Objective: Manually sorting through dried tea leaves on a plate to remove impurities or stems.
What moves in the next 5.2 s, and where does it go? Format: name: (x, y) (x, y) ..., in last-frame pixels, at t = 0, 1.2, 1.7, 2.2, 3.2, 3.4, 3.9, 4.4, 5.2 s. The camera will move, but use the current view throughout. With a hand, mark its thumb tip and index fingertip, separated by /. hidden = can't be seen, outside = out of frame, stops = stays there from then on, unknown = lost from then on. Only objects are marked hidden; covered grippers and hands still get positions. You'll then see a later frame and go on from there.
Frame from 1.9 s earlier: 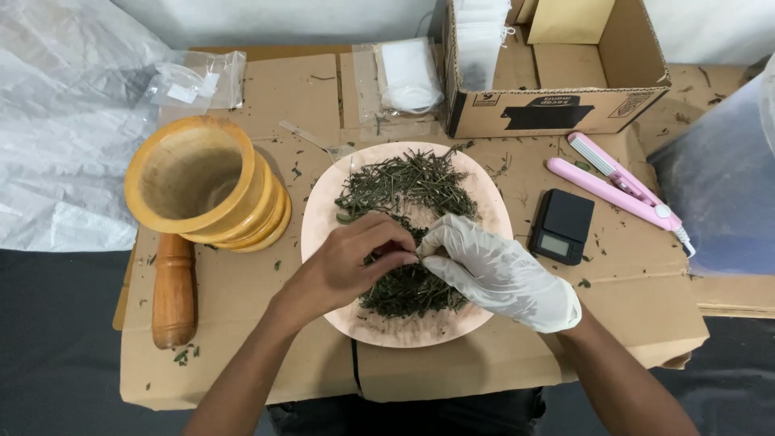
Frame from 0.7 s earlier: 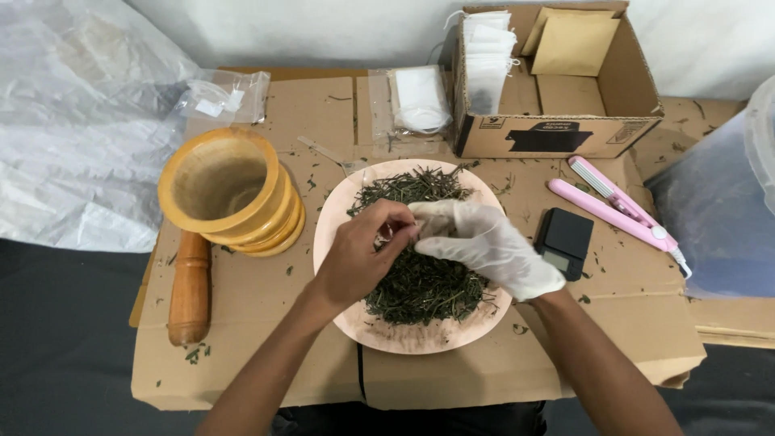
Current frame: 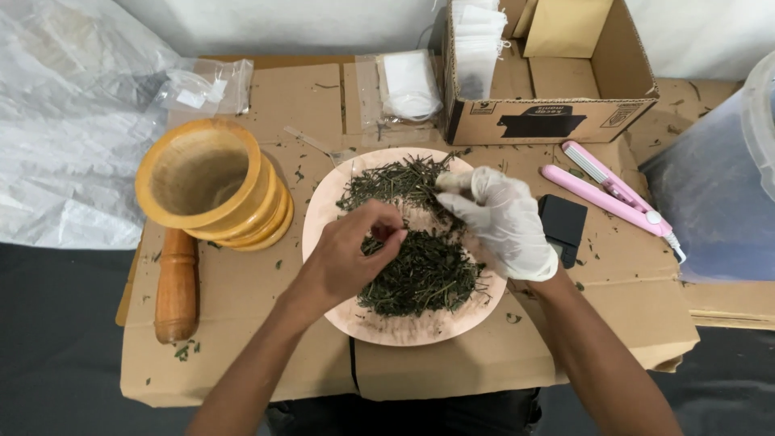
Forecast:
dried tea stem: hidden hidden hidden (417, 262) (429, 242) (416, 245) (411, 216) (421, 182) hidden
left hand: (399, 237)/(398, 231) (422, 291)/(413, 288) (416, 279)/(402, 278) (410, 263)/(400, 265) (402, 253)/(394, 256) (406, 250)/(397, 254) (407, 219)/(403, 222) (416, 187)/(407, 192) (423, 298)/(415, 288)
right hand: (430, 196)/(429, 185) (447, 287)/(444, 260) (453, 267)/(431, 246) (430, 267)/(423, 254) (437, 248)/(428, 232) (425, 249)/(416, 233) (434, 227)/(419, 213) (421, 190)/(420, 178) (443, 290)/(442, 267)

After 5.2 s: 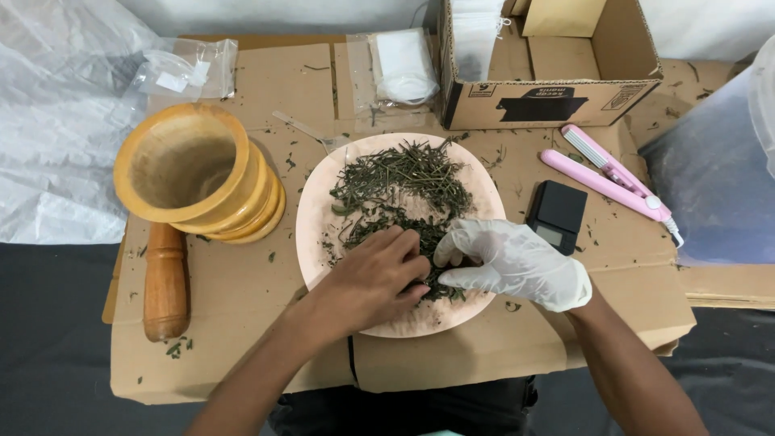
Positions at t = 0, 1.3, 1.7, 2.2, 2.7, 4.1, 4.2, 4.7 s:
left hand: (422, 288)/(413, 278) (425, 268)/(428, 267) (431, 263)/(437, 257) (429, 260)/(435, 257) (418, 249)/(420, 246) (420, 214)/(420, 210) (423, 246)/(411, 243) (422, 296)/(402, 285)
right hand: (443, 280)/(442, 257) (453, 258)/(444, 245) (455, 252)/(448, 238) (449, 260)/(445, 246) (445, 253)/(443, 238) (432, 250)/(426, 231) (436, 263)/(435, 241) (437, 279)/(433, 255)

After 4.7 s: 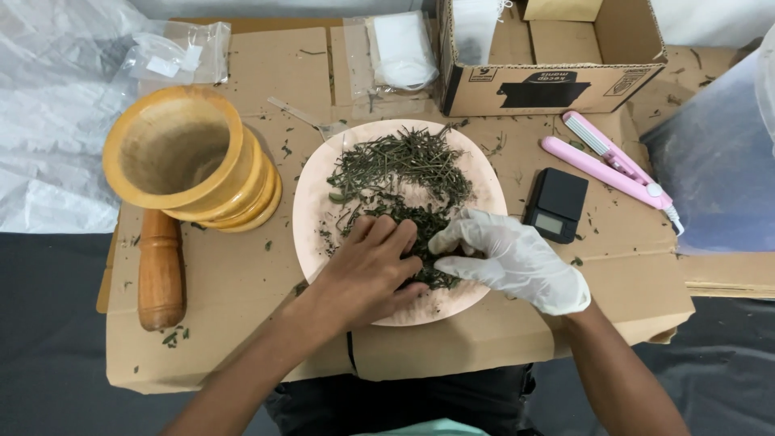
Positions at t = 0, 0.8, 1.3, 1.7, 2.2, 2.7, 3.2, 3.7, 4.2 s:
left hand: (422, 285)/(402, 273) (412, 264)/(392, 271) (379, 261)/(395, 260) (404, 255)/(408, 253) (408, 253)/(411, 255) (399, 247)/(407, 248) (386, 212)/(396, 206) (393, 169)/(391, 160) (404, 235)/(406, 234)
right hand: (437, 267)/(433, 244) (450, 264)/(450, 250) (455, 252)/(445, 238) (450, 253)/(442, 235) (451, 270)/(449, 259) (469, 253)/(477, 241) (457, 206)/(469, 219) (437, 153)/(444, 148) (435, 240)/(427, 225)

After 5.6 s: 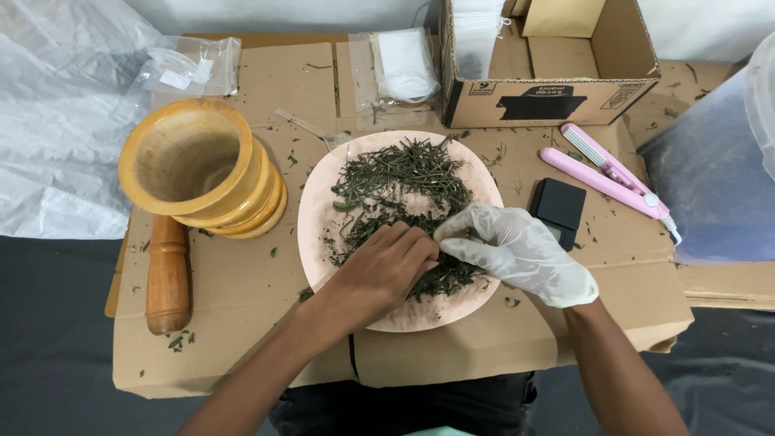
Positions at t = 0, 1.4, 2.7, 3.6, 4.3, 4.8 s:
dried tea stem: hidden (428, 237) (434, 246) (437, 230) (443, 229) (442, 234)
left hand: (432, 263)/(424, 264) (417, 237)/(429, 225) (427, 243)/(424, 245) (417, 240)/(413, 241) (423, 250)/(408, 235) (418, 243)/(413, 248)
right hand: (445, 246)/(438, 229) (437, 250)/(433, 232) (443, 249)/(434, 236) (449, 230)/(440, 224) (453, 232)/(444, 223) (453, 237)/(441, 224)

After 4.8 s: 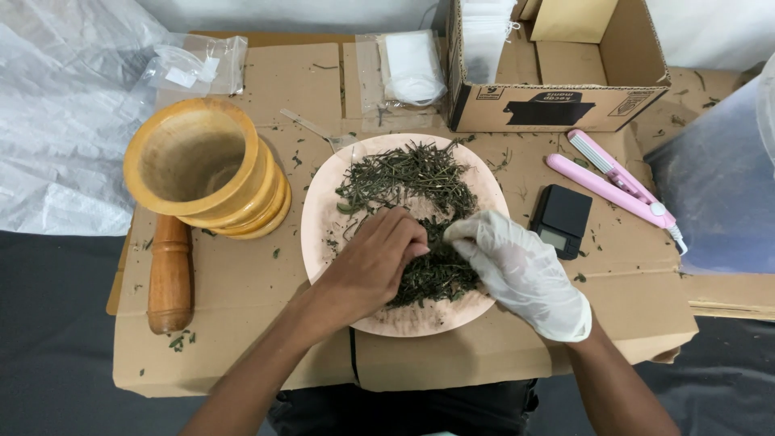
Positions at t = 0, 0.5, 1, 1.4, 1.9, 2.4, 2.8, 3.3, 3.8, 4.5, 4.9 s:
left hand: (422, 248)/(417, 252) (431, 260)/(409, 244) (435, 250)/(433, 251) (435, 245)/(429, 251) (436, 247)/(434, 253) (428, 243)/(421, 241) (417, 242)/(419, 235) (435, 250)/(435, 246) (398, 217)/(407, 213) (445, 281)/(436, 279) (446, 280)/(431, 287)
right hand: (458, 243)/(445, 229) (468, 243)/(463, 227) (450, 249)/(442, 236) (446, 249)/(437, 232) (447, 249)/(440, 236) (452, 242)/(446, 231) (465, 248)/(459, 234) (452, 227)/(447, 215) (434, 175)/(432, 161) (458, 280)/(455, 259) (464, 275)/(456, 250)

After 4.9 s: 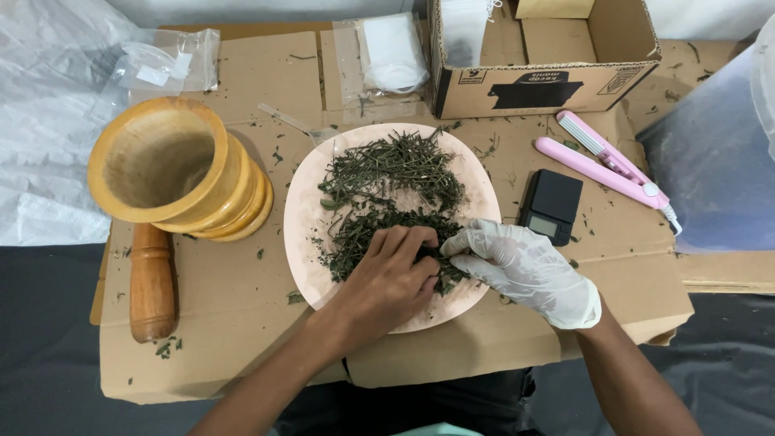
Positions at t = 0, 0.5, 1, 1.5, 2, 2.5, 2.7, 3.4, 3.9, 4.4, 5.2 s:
left hand: (434, 275)/(418, 282) (419, 271)/(411, 274) (412, 268)/(411, 272) (411, 272)/(409, 269) (420, 259)/(424, 258) (416, 261)/(429, 256) (416, 261)/(427, 266) (422, 255)/(416, 252) (406, 233)/(414, 207) (401, 151)/(403, 142) (443, 302)/(422, 297)
right hand: (452, 269)/(444, 243) (448, 286)/(449, 267) (441, 287)/(445, 266) (454, 247)/(444, 237) (441, 271)/(436, 252) (444, 270)/(444, 262) (444, 266)/(440, 255) (446, 260)/(446, 240) (441, 210)/(444, 206) (444, 168)/(449, 150) (445, 255)/(437, 241)

